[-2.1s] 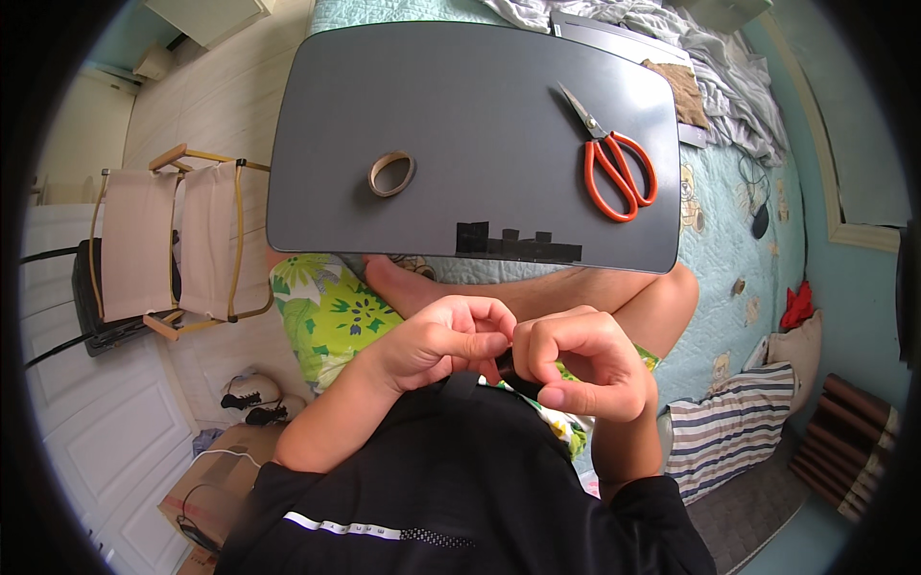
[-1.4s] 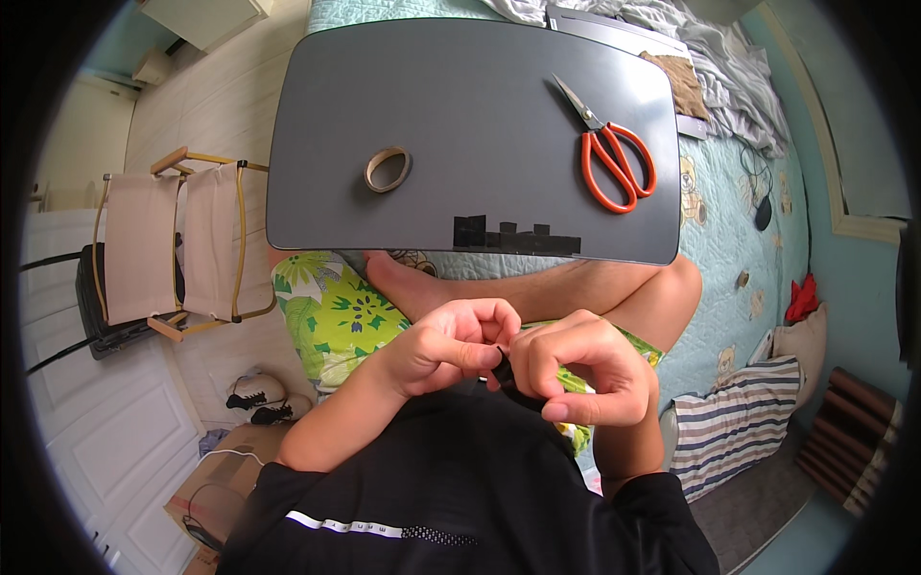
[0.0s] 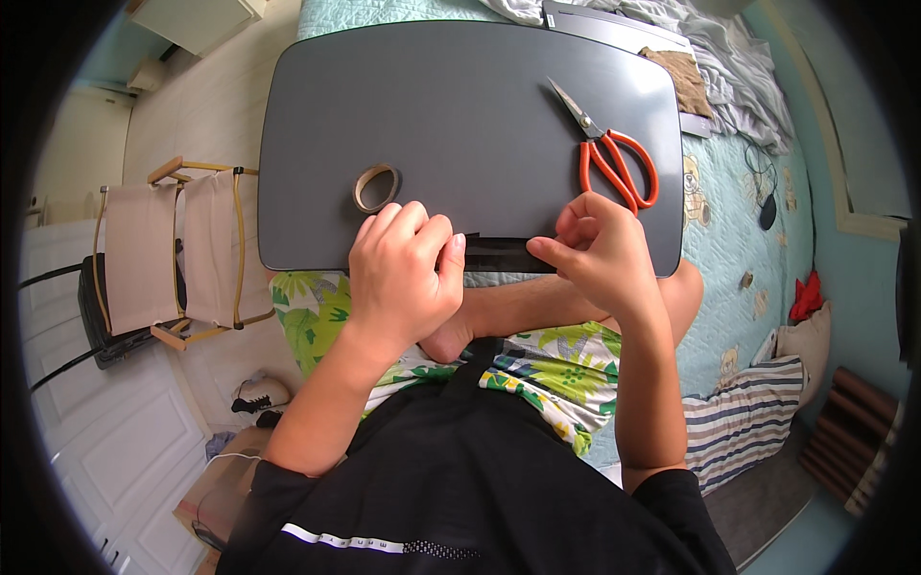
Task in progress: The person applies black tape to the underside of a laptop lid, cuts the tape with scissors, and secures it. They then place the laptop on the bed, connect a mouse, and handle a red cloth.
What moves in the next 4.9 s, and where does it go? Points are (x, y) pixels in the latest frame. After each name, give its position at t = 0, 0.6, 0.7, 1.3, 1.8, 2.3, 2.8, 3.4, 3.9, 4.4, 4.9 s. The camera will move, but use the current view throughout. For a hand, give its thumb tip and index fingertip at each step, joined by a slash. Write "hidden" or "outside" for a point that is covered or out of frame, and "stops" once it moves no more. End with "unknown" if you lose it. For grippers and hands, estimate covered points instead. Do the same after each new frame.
strip of black tape: (497, 244) (499, 244) (499, 245) (494, 255) (494, 247) (492, 246) (488, 246) (495, 246) (510, 249) (523, 249) (537, 250)
left hand: (456, 239)/(439, 250) (459, 241)/(439, 256) (459, 241)/(439, 257) (450, 247)/(432, 265) (451, 242)/(429, 255) (455, 239)/(424, 247) (448, 230)/(421, 241) (472, 296)/(471, 232) (469, 288)/(490, 232) (489, 286)/(511, 233) (501, 285)/(527, 234)
right hand: (538, 246)/(567, 236) (542, 241)/(574, 241) (542, 241)/(574, 242) (538, 252)/(569, 253) (538, 247)/(567, 247) (540, 244)/(571, 244) (540, 242)/(576, 246) (542, 242)/(575, 247) (541, 246)/(576, 250) (544, 247)/(573, 251) (564, 243)/(598, 252)

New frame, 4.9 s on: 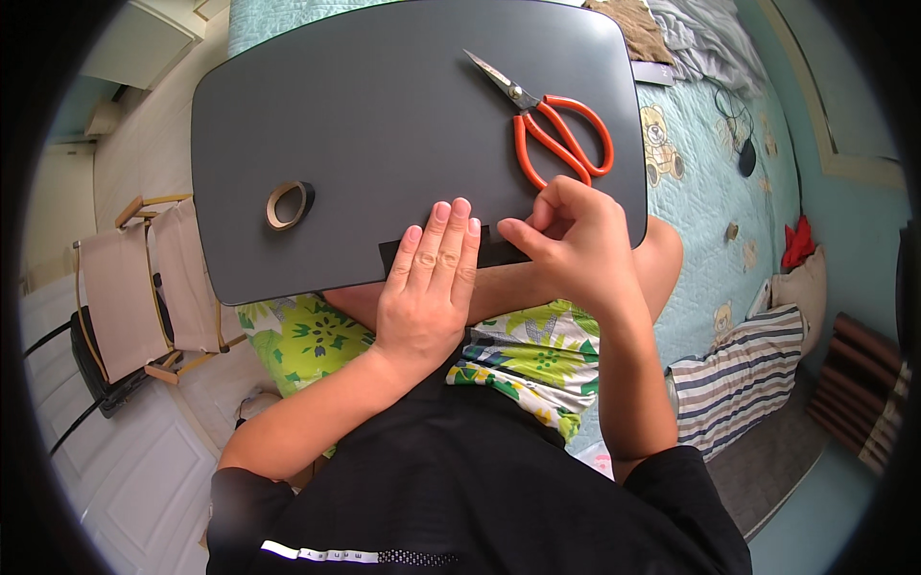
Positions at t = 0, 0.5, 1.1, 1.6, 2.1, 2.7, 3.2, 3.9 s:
strip of black tape: (482, 234) (431, 249) (427, 239) (435, 243) (431, 244) stops
orange-handled scissors: (538, 118) (538, 118) (538, 118) (538, 118) (538, 118) (536, 105) (573, 117) (693, 280)
left hand: (451, 277)/(466, 220) (504, 326)/(530, 266) (446, 241)/(458, 238) (435, 249)/(440, 237) (392, 251)/(390, 237) (447, 250)/(457, 243) (502, 244)/(514, 234) (409, 258)/(419, 261)
right hand: (510, 223)/(549, 229) (548, 208)/(581, 226) (480, 229)/(534, 243) (508, 238)/(549, 251) (489, 237)/(556, 247) (538, 149)/(560, 118) (604, 149)/(608, 113) (683, 297)/(695, 294)

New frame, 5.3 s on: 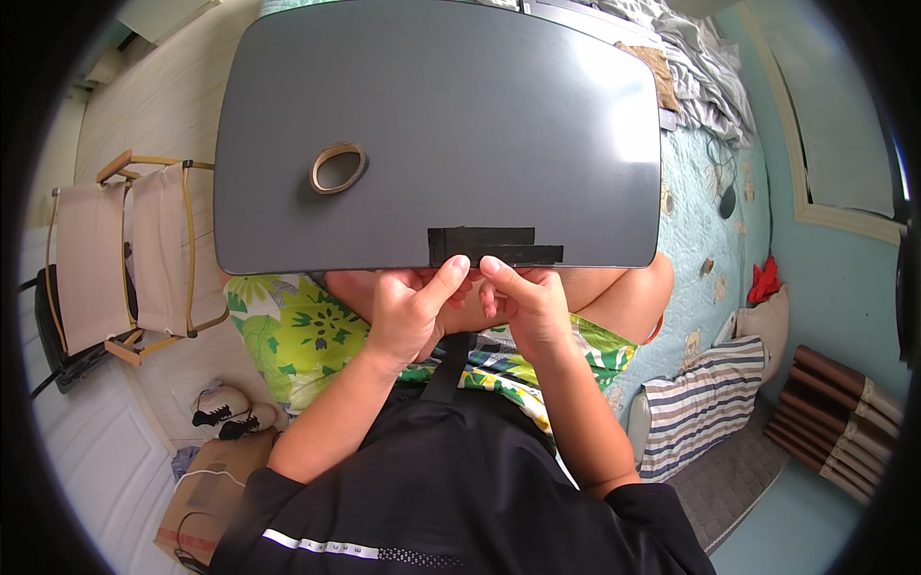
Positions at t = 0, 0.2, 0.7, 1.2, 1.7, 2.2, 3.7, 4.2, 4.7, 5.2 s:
gray folding lap desk: (439, 134) (439, 137) (444, 140) (443, 146) (442, 149) (446, 133) (510, 132) (510, 132) (471, 107) (451, 79)
strip of black tape: (482, 236) (482, 236) (482, 236) (482, 236) (481, 238) (502, 220) stops
left hand: (461, 261)/(466, 262) (460, 262)/(465, 263) (453, 259)/(455, 253) (446, 258)/(447, 240) (450, 237)/(435, 219) (355, 227)/(364, 231) (640, 197)/(610, 215) (483, 125)/(436, 58) (186, 187)/(236, 152) (174, 146)/(208, 147)
right hand: (488, 261)/(480, 272) (483, 260)/(478, 268) (471, 265)/(469, 269) (500, 268)/(488, 261) (507, 241)/(501, 231) (596, 233)/(581, 235) (647, 292)/(647, 305) (667, 245)/(649, 229) (668, 194)/(643, 172) (704, 146)/(664, 131)

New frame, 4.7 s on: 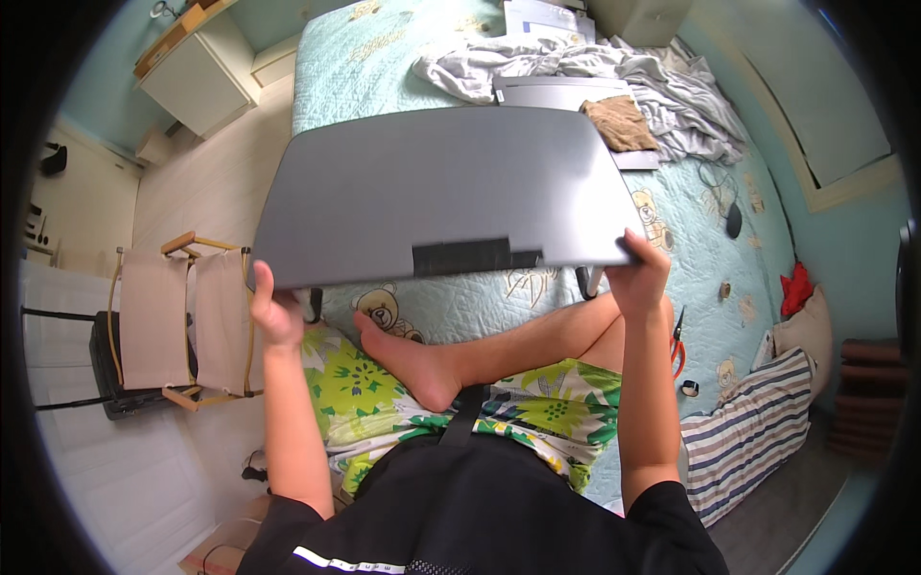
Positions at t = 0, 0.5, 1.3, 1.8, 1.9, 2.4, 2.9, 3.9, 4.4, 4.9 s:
gray folding lap desk: (449, 194) (421, 178) (390, 171) (409, 241) (410, 245) (421, 254) (433, 265) (433, 272) stops
left hand: (250, 261)/(284, 241) (242, 230)/(264, 234) (154, 206)/(198, 172) (298, 154)/(303, 150) (339, 161)/(326, 150) (415, 254)/(396, 225) (308, 214)/(323, 236) (335, 341)/(335, 313) (339, 341)/(344, 320) (339, 341)/(343, 320)
right hand: (632, 225)/(608, 213) (628, 169)/(601, 170) (647, 94)/(635, 137) (561, 125)/(544, 154) (535, 127)/(521, 159) (441, 175)/(464, 190) (561, 188)/(570, 215) (586, 246)/(585, 248) (404, 297)/(435, 249) (417, 292)/(449, 246)

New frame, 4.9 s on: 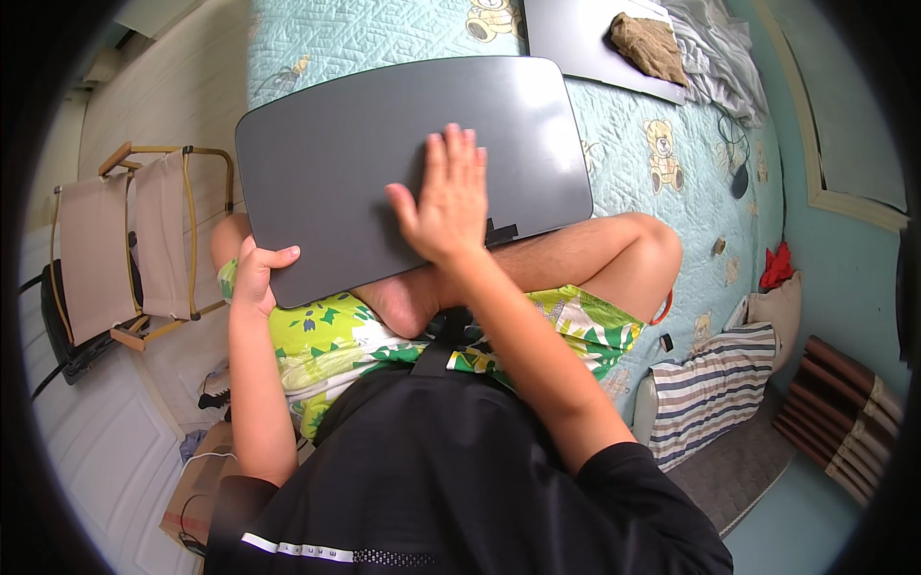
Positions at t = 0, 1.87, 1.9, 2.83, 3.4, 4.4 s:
gray folding lap desk: (412, 172) (319, 176) (306, 179) (363, 166) (450, 98) (667, 103)
brown cloth: (649, 47) (649, 47) (649, 47) (649, 47) (649, 47) (673, 75)
left hand: (292, 252)/(298, 225) (301, 255)/(297, 211) (301, 256)/(297, 211) (299, 241)/(297, 212) (332, 123)/(319, 141) (552, 28)/(515, 42)
right hand: (393, 190)/(441, 136) (384, 158)/(419, 95) (414, 145)/(456, 90) (548, 109)/(588, 108) (626, 114)/(616, 132) (708, 108)/(713, 116)

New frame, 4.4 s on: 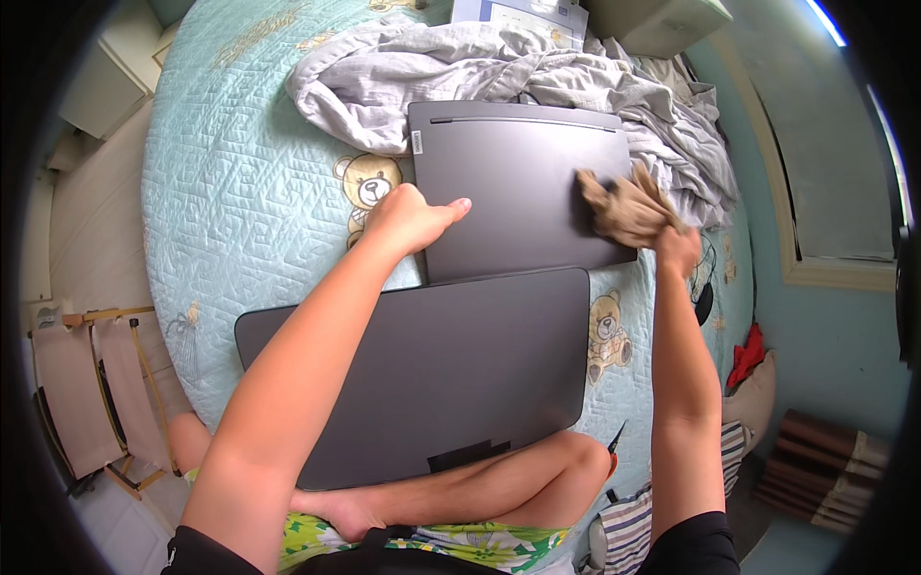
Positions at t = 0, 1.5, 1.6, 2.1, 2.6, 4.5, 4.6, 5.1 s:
gray Legion laptop: (521, 190) (432, 333) (422, 333) (424, 342) (406, 370) (420, 357) stops
brown cloth: (629, 208) (677, 275) (677, 275) (677, 275) (677, 275) (338, 479) (358, 493) (409, 481)
left hand: (467, 206)/(426, 224) (304, 357)/(297, 352) (306, 363)/(297, 360) (327, 375)/(287, 371) (344, 411)/(288, 382) (361, 497)/(343, 478) (361, 510)/(345, 479) (472, 486)/(464, 473)
right hand: (670, 234)/(676, 239) (584, 312)/(567, 326) (568, 313)/(554, 324) (567, 345)/(558, 352) (393, 379)/(421, 323) (650, 359)/(633, 352) (649, 326)/(634, 314) (663, 261)/(664, 241)

